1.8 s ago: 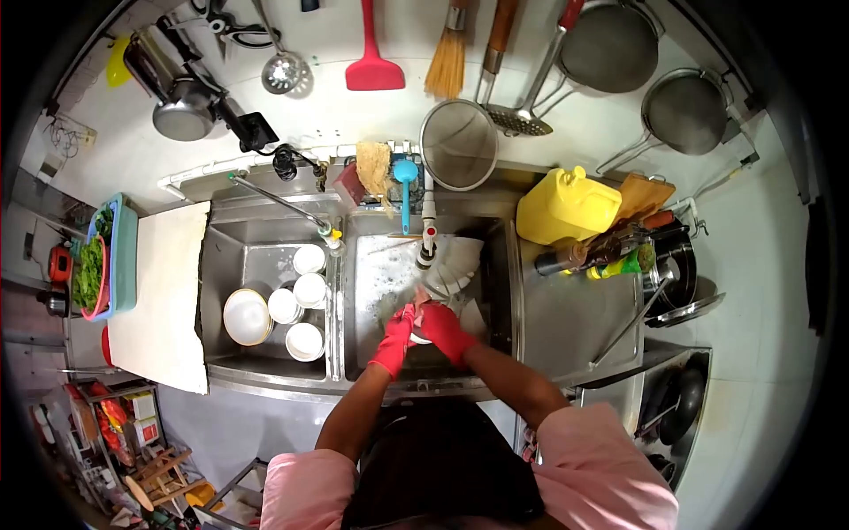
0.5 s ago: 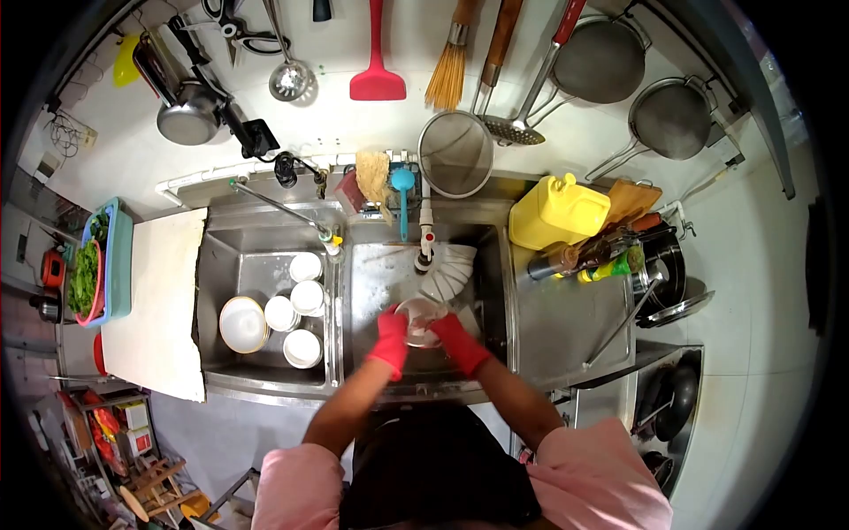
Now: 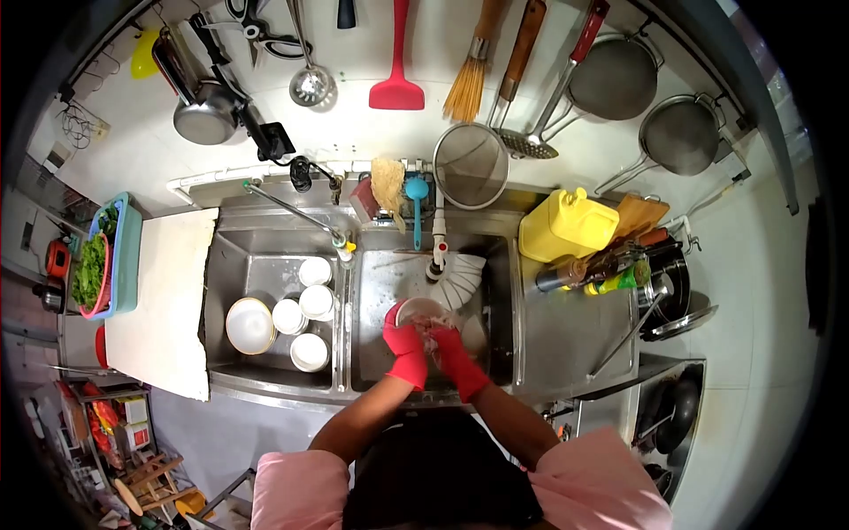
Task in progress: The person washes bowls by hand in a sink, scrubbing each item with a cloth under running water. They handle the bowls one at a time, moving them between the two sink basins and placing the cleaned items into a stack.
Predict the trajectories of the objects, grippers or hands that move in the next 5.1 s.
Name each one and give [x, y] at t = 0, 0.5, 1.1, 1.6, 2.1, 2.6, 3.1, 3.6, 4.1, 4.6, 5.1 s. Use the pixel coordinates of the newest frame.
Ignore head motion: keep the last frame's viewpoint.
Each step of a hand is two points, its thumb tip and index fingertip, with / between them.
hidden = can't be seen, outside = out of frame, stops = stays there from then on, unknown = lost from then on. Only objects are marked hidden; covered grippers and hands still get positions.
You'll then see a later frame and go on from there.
pink dishcloth: [431, 330] [429, 324] [411, 320] [396, 311] [430, 334] [477, 325] [505, 337] [485, 333] [428, 316] [419, 325] [433, 327]
small white bowl: [421, 319] [415, 323] [392, 313] [371, 319] [308, 269] stops
small white bowl: hidden hidden hidden hidden hidden hidden hidden [410, 323] [424, 326] [424, 333] [414, 345]
left hand: [414, 315]/[413, 295] [406, 313]/[407, 298] [387, 320]/[378, 307] [363, 313]/[353, 307] [305, 279]/[301, 282] [326, 274]/[328, 272] [465, 344]/[462, 350] [419, 333]/[405, 316] [417, 312]/[422, 310] [413, 311]/[417, 313] [412, 332]/[421, 318]
right hand: [432, 329]/[428, 319] [427, 330]/[422, 322] [417, 315]/[415, 300] [396, 305]/[391, 296] [430, 328]/[427, 331] [476, 322]/[472, 325] [503, 334]/[500, 336] [474, 338]/[477, 335] [420, 314]/[428, 317] [419, 327]/[424, 325] [431, 325]/[433, 316]

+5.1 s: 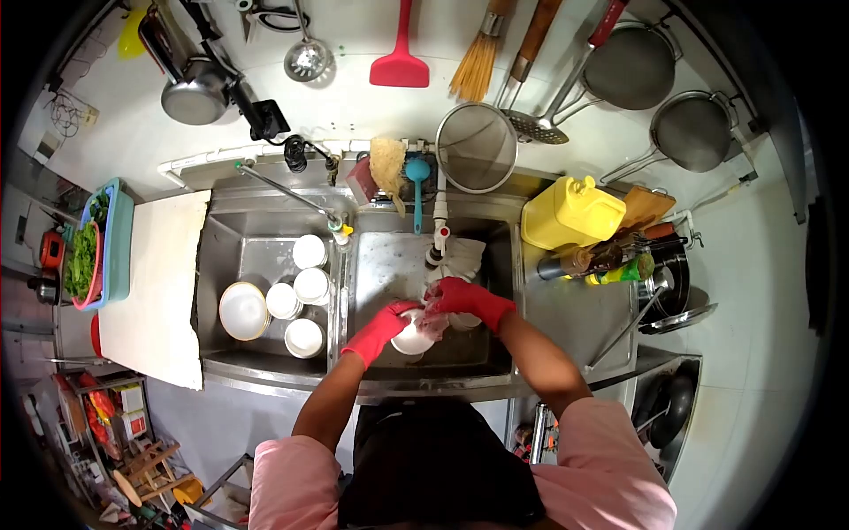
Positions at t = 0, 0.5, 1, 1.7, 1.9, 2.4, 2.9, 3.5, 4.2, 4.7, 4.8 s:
pink dishcloth: [432, 315] [433, 323] [430, 334] [429, 327] [420, 329] [403, 329] [392, 310] [467, 336] [491, 348] [479, 340] [478, 341]
small white bowl: [413, 333] [426, 320] [422, 310] [416, 308] [407, 305] [388, 305] [315, 275] [306, 247] stops
left hand: [410, 319]/[420, 305] [414, 310]/[415, 297] [409, 313]/[406, 292] [404, 312]/[409, 285] [396, 307]/[395, 283] [375, 315]/[370, 293] [300, 272]/[295, 271] [296, 251]/[299, 256] [417, 316]/[404, 310] [395, 321]/[394, 310] [405, 315]/[403, 298]
right hand: [431, 313]/[432, 303] [429, 315]/[430, 316] [433, 314]/[431, 314] [425, 314]/[421, 309] [416, 317]/[413, 311] [400, 312]/[397, 306] [385, 300]/[390, 293] [465, 336]/[476, 310] [486, 348]/[493, 327] [477, 338]/[482, 322] [477, 335]/[480, 321]

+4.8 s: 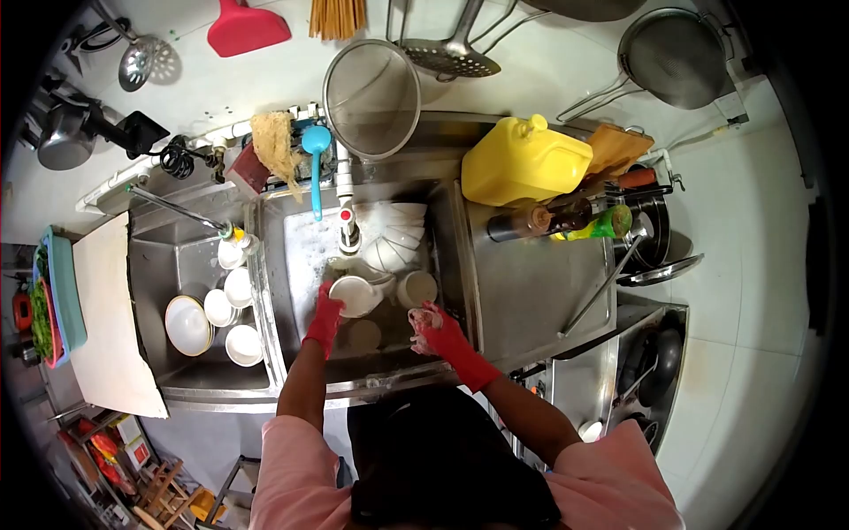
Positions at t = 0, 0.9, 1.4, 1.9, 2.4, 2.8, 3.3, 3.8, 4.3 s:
pink dishcloth: [423, 329] [351, 312] [343, 314] [337, 300] [366, 313] [363, 313] [364, 321] hidden hidden
small white bowl: [350, 297] [351, 315] [340, 311] [348, 325] [344, 309] [341, 303] [335, 313] [349, 318] [335, 314]
left hand: [341, 304]/[337, 285] [332, 291]/[339, 293] [326, 289]/[335, 294] [336, 299]/[336, 289] [326, 302]/[330, 281] [323, 306]/[321, 284] [336, 318]/[338, 312] [355, 317]/[365, 324] [331, 304]/[318, 292]
right hand: [420, 322]/[423, 303] [345, 315]/[354, 317] [342, 317]/[339, 310] [331, 308]/[332, 288] [351, 314]/[359, 317] [356, 301]/[354, 310] [353, 321]/[350, 307] [350, 295]/[330, 300] [356, 298]/[337, 298]

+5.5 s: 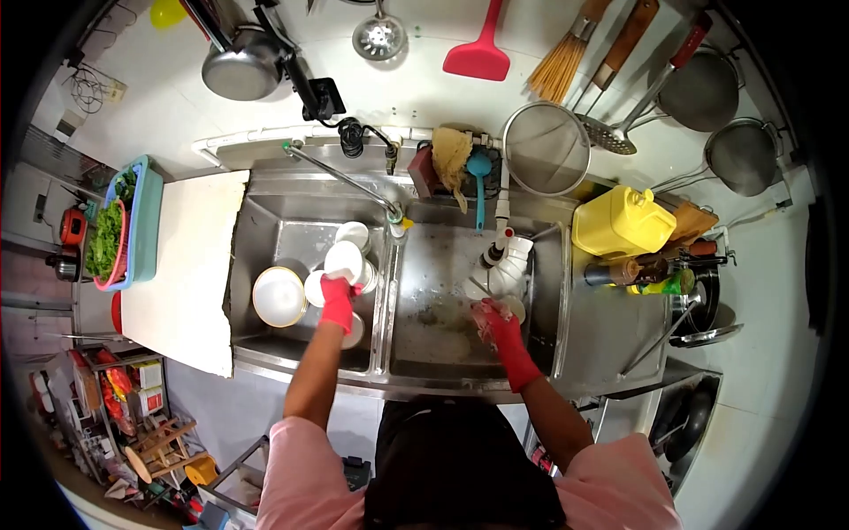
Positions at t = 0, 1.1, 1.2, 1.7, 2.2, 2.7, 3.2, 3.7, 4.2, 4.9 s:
pink dishcloth: [488, 318] [541, 334] [545, 337] [520, 319] [469, 313] [467, 330] [482, 309] [482, 315] [492, 330] [477, 334]
small white bowl: [344, 262] [353, 238] stops
small white bowl: hidden [478, 293] [479, 298] [448, 306] [469, 320] [467, 331] [466, 331] [478, 339] [478, 312] [461, 313]
left hand: [344, 277]/[338, 269] [478, 308]/[476, 308] [481, 305]/[475, 306] [453, 303]/[438, 293] [454, 298]/[460, 298] [450, 301]/[449, 298] [457, 318]/[467, 304] [476, 312]/[471, 307] [469, 314]/[470, 293] [451, 316]/[453, 294]
right hand: [489, 306]/[485, 302] [542, 326]/[540, 321] [546, 328]/[543, 326] [517, 307]/[511, 309] [460, 313]/[458, 311] [467, 331]/[464, 323] [487, 298]/[483, 287] [480, 327]/[470, 316] [480, 326]/[483, 313] [475, 326]/[474, 313]

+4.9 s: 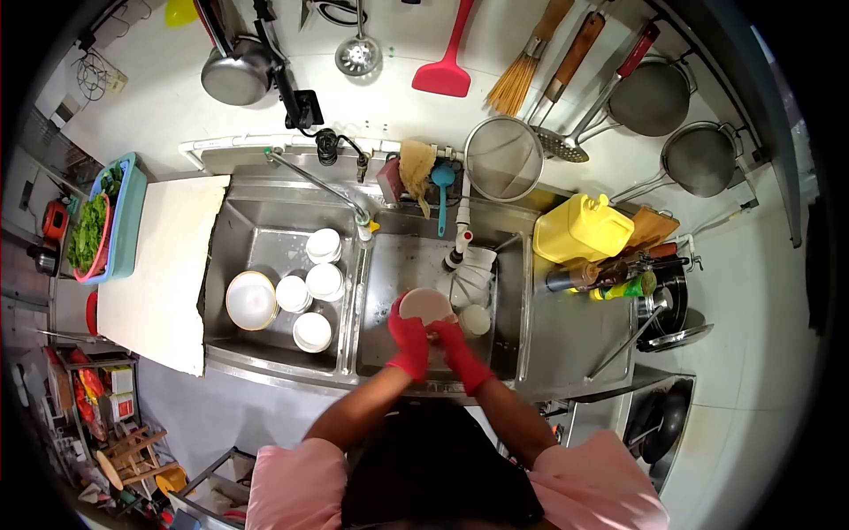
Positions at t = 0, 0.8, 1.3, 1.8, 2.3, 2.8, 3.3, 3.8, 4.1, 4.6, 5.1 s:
pink dishcloth: [439, 331] [413, 314] [479, 331] [501, 330] [485, 323] [431, 309] [428, 314] [445, 298] [447, 300] [457, 315] [450, 332]
small white bowl: [424, 313] [349, 282] [322, 278] stops
small white bowl: hidden hidden [440, 293] [436, 290] [433, 302] [434, 314] [432, 321] [437, 327] [427, 319] [439, 305] [436, 309]
left hand: [414, 314]/[416, 294] [332, 282]/[323, 281] [317, 283]/[307, 281] [441, 292]/[422, 292] [433, 306]/[416, 292] [419, 297]/[421, 298] [419, 292]/[420, 293] [432, 304]/[434, 295] [420, 314]/[418, 296] [424, 308]/[428, 284] [425, 312]/[431, 287]
right hand: [437, 323]/[436, 311] [413, 309]/[413, 304] [482, 327]/[482, 321] [504, 331]/[505, 324] [485, 326]/[485, 317] [423, 304]/[421, 310] [427, 319]/[429, 320] [436, 309]/[434, 291] [438, 311]/[440, 290] [449, 316]/[444, 313] [443, 323]/[437, 319]

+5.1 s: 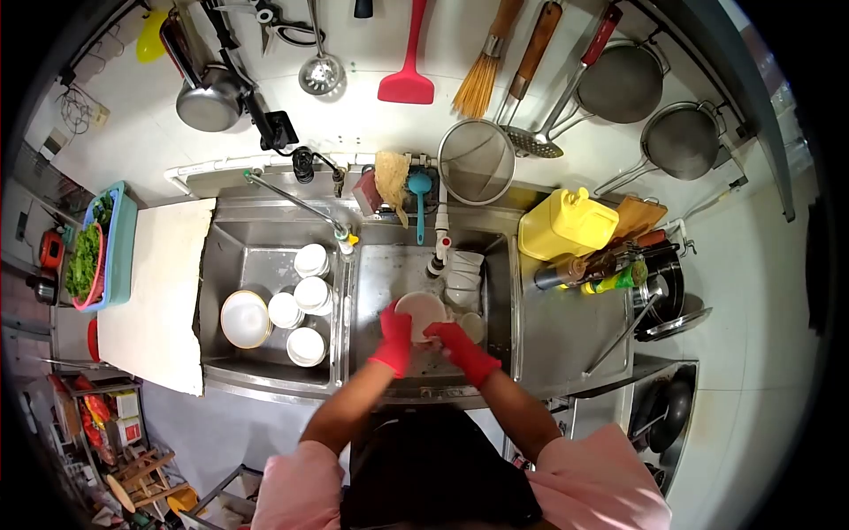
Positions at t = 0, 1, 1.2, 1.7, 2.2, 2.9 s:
pink dishcloth: [436, 338] [403, 316] [447, 326] [480, 325] [489, 334] [465, 312]
small white bowl: [421, 317] [334, 306] [281, 311] stops
small white bowl: hidden hidden [424, 301] [424, 301] [425, 301] [403, 300]
left hand: [410, 320]/[414, 295] [320, 309]/[309, 304] [275, 320]/[276, 319] [280, 300]/[278, 297] [423, 301]/[415, 289] [400, 306]/[391, 286]
right hand: [429, 330]/[423, 326] [401, 327]/[403, 314] [435, 333]/[441, 321] [475, 331]/[477, 332] [496, 336]/[496, 332] [464, 315]/[460, 315]

